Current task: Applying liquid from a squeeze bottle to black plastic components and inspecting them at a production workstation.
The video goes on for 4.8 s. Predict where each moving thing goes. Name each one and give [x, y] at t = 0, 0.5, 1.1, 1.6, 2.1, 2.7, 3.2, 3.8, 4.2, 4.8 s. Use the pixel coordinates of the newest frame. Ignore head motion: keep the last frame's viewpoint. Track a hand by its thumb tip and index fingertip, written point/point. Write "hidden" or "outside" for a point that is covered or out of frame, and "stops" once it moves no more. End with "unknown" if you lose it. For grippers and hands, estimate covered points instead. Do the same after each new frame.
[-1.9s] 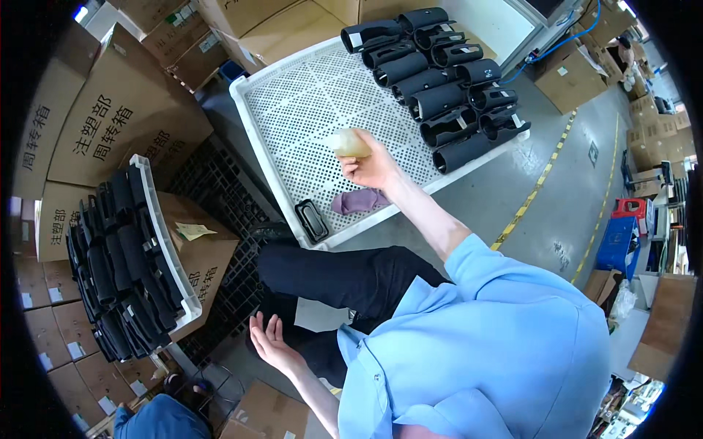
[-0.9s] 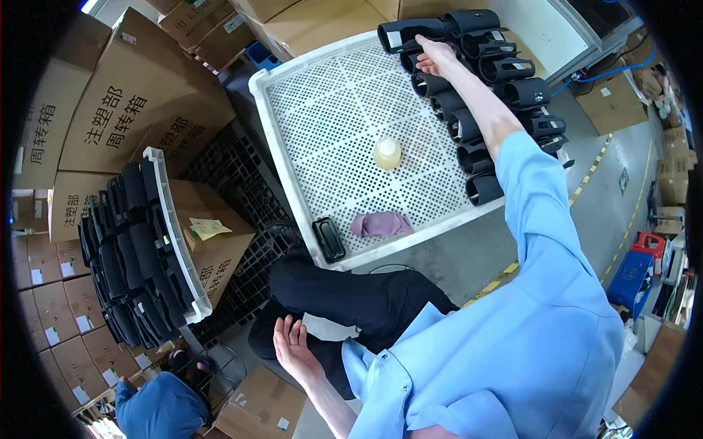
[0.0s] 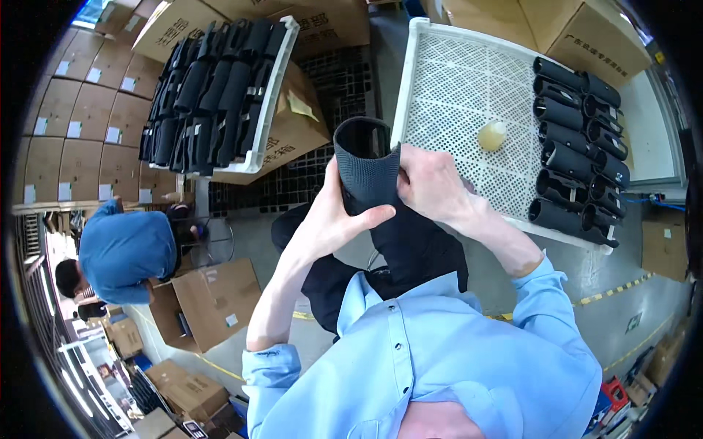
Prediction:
black fabric-covered cylindrical shell: [367, 165] [238, 191] [197, 167] [191, 159] [192, 157] [198, 165] [271, 193] [309, 188] [341, 157] [296, 168]
left hand: [384, 212]/[350, 149] [255, 194]/[196, 161] [218, 178]/[169, 143] [215, 178]/[170, 137] [221, 176]/[174, 136] [226, 189]/[185, 137] [276, 238]/[256, 162] [264, 208]/[275, 172] [244, 214]/[269, 177] [304, 220]/[270, 184]
right hand: [399, 166]/[397, 160] [343, 231]/[345, 228] [340, 250]/[355, 265] [342, 247]/[357, 261] [342, 248]/[358, 263] [338, 244]/[339, 239] [297, 233]/[293, 192] [345, 169]/[334, 189] [380, 151]/[357, 153] [361, 168]/[331, 175]

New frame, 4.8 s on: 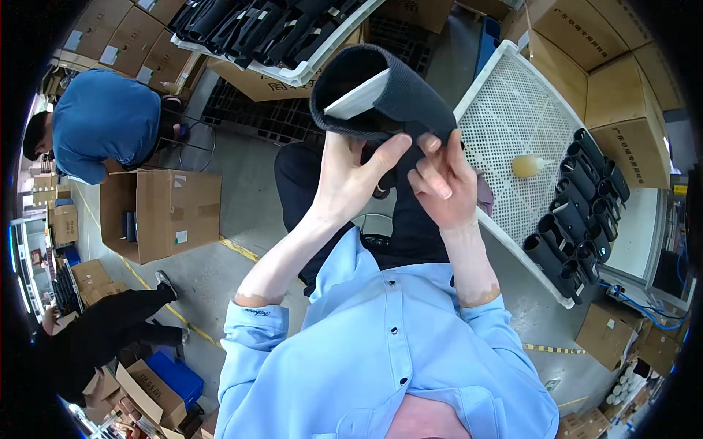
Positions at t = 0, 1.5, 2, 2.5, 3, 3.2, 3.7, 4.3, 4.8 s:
black fabric-covered cylindrical shell: [382, 99] [375, 125] [396, 149] [399, 152] [395, 163] [390, 144] [381, 127] [380, 146] [382, 146]
left hand: [404, 149]/[375, 94] [335, 126]/[349, 89] [366, 142]/[386, 103] [378, 196]/[376, 112] [370, 204]/[372, 143] [377, 192]/[369, 125] [351, 137]/[346, 108] [355, 135]/[345, 125] [368, 153]/[357, 124]
right hand: [457, 133]/[437, 123] [414, 128]/[418, 113] [419, 141]/[412, 128] [443, 139]/[430, 132] [434, 139]/[422, 125] [455, 124]/[449, 110] [447, 141]/[443, 118] [433, 139]/[428, 160] [430, 148]/[419, 161]

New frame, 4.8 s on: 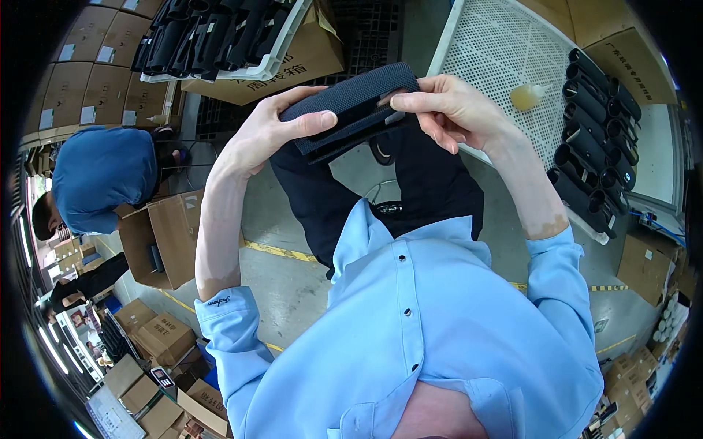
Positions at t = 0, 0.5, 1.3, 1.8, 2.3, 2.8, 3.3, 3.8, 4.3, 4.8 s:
black fabric-covered cylindrical shell: [350, 111] [351, 80] [289, 62] [295, 57] [289, 59] [286, 63] [293, 68] [274, 75] stops
left hand: [332, 122]/[324, 97] [324, 104]/[298, 66] [237, 57]/[291, 34] [239, 51]/[294, 30] [229, 63]/[268, 40] [235, 63]/[277, 40] unknown
right hand: [400, 98]/[396, 115] [399, 105]/[386, 108] [363, 107]/[356, 71] [341, 101]/[332, 71] [337, 101]/[326, 86] [334, 96]/[322, 79] [335, 99]/[327, 89] [333, 112]/[319, 100] [324, 101]/[309, 81] [324, 101]/[311, 90]

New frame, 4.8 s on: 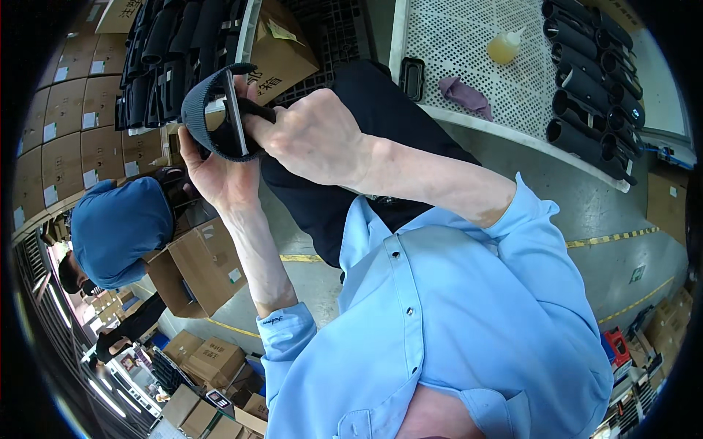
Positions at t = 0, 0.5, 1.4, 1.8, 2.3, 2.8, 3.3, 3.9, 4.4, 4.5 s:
squeeze bottle of yellowish liquid: [503, 47] [503, 47] [503, 47] [503, 47] [503, 47] [503, 47] [503, 47] [494, 39] [250, 141] [195, 176]
black fabric-covered cylindrical shell: [226, 111] [220, 113] [229, 110] [219, 118] [216, 119] [239, 105] [202, 115] [215, 80] [233, 70] [236, 69]
left hand: [180, 136]/[202, 94] [175, 130]/[208, 90] [184, 114]/[228, 79] [183, 117]/[228, 81] [181, 117]/[228, 77] [185, 112]/[222, 83] [178, 113]/[208, 85] [155, 94]/[208, 67] [167, 85]/[210, 61] [168, 84]/[210, 64]
right hand: [271, 124]/[255, 119] [278, 147]/[260, 134] [280, 138]/[251, 114] [281, 140]/[251, 118] [284, 142]/[254, 119] [298, 137]/[271, 113] [523, 59]/[500, 55] [510, 36]/[488, 34] [414, 85]/outside [358, 113]/outside

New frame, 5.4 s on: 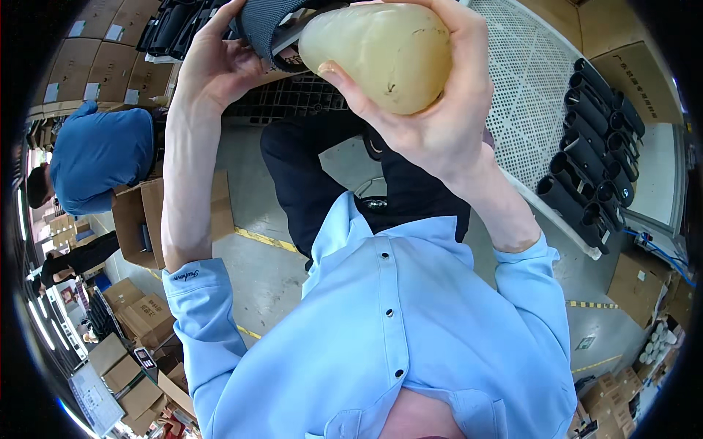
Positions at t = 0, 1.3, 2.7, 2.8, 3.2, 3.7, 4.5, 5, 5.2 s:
squeeze bottle of yellowish liquid: [376, 55] [295, 120] [288, 125] [288, 122] [284, 125] [300, 121] [412, 67] [394, 67] [397, 72]
black fabric-covered cylindrical shell: [279, 29] [269, 30] [271, 33] [273, 32] [273, 32] [282, 31] [304, 30] [313, 36] [314, 38]
left hand: outside/[277, 9] [226, 15]/[260, 26] [231, 17]/[268, 19] [234, 18]/[272, 19] [235, 21]/[266, 18] [241, 14]/[276, 17] outside/[291, 9] outside/[297, 10] outside/[298, 14]
right hand: [326, 89]/outside [301, 122]/[304, 82] [303, 115]/[298, 101] [302, 113]/[298, 97] [305, 118]/[300, 97] [313, 123]/[322, 92] [405, 104]/[480, 51] [392, 92]/[458, 38] [400, 94]/[459, 35]

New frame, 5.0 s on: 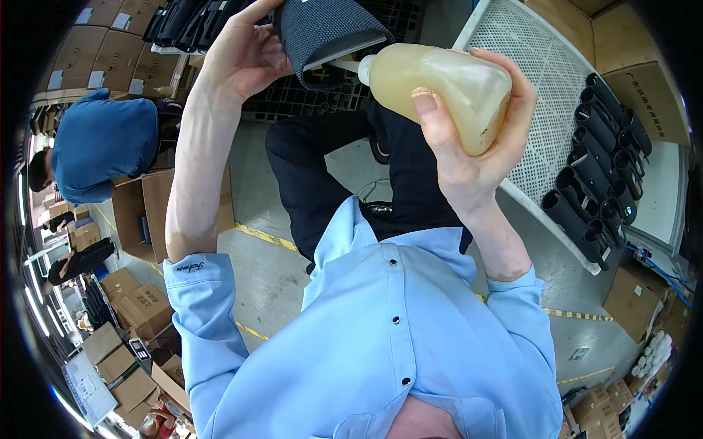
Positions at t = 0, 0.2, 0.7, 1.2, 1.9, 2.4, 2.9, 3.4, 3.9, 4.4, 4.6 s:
squeeze bottle of yellowish liquid: [434, 90] [439, 95] [436, 98] [434, 94] [449, 110] [451, 98] [458, 99] [448, 100] [452, 99] [481, 114] [497, 110]
black fabric-covered cylindrical shell: [328, 35] [330, 37] [335, 37] [335, 35] [336, 38] [342, 34] [343, 36] [330, 36] [338, 37] [327, 30] [335, 28]
left hand: outside/[312, 7] outside/[314, 11] outside/[323, 13] outside/[334, 15] outside/[330, 18] outside/[330, 13] outside/[337, 12] outside/[323, 6] outside/[340, 4] outside/[334, 11] outside/[334, 10]
right hand: [412, 103]/[487, 53] [421, 106]/[488, 50] [409, 107]/[483, 54] [393, 104]/[479, 48] [414, 117]/[498, 58] [428, 111]/[504, 63] [426, 115]/[508, 73] [410, 104]/[485, 64] [417, 98]/[490, 64] [508, 117]/[512, 83] [531, 117]/[514, 90]

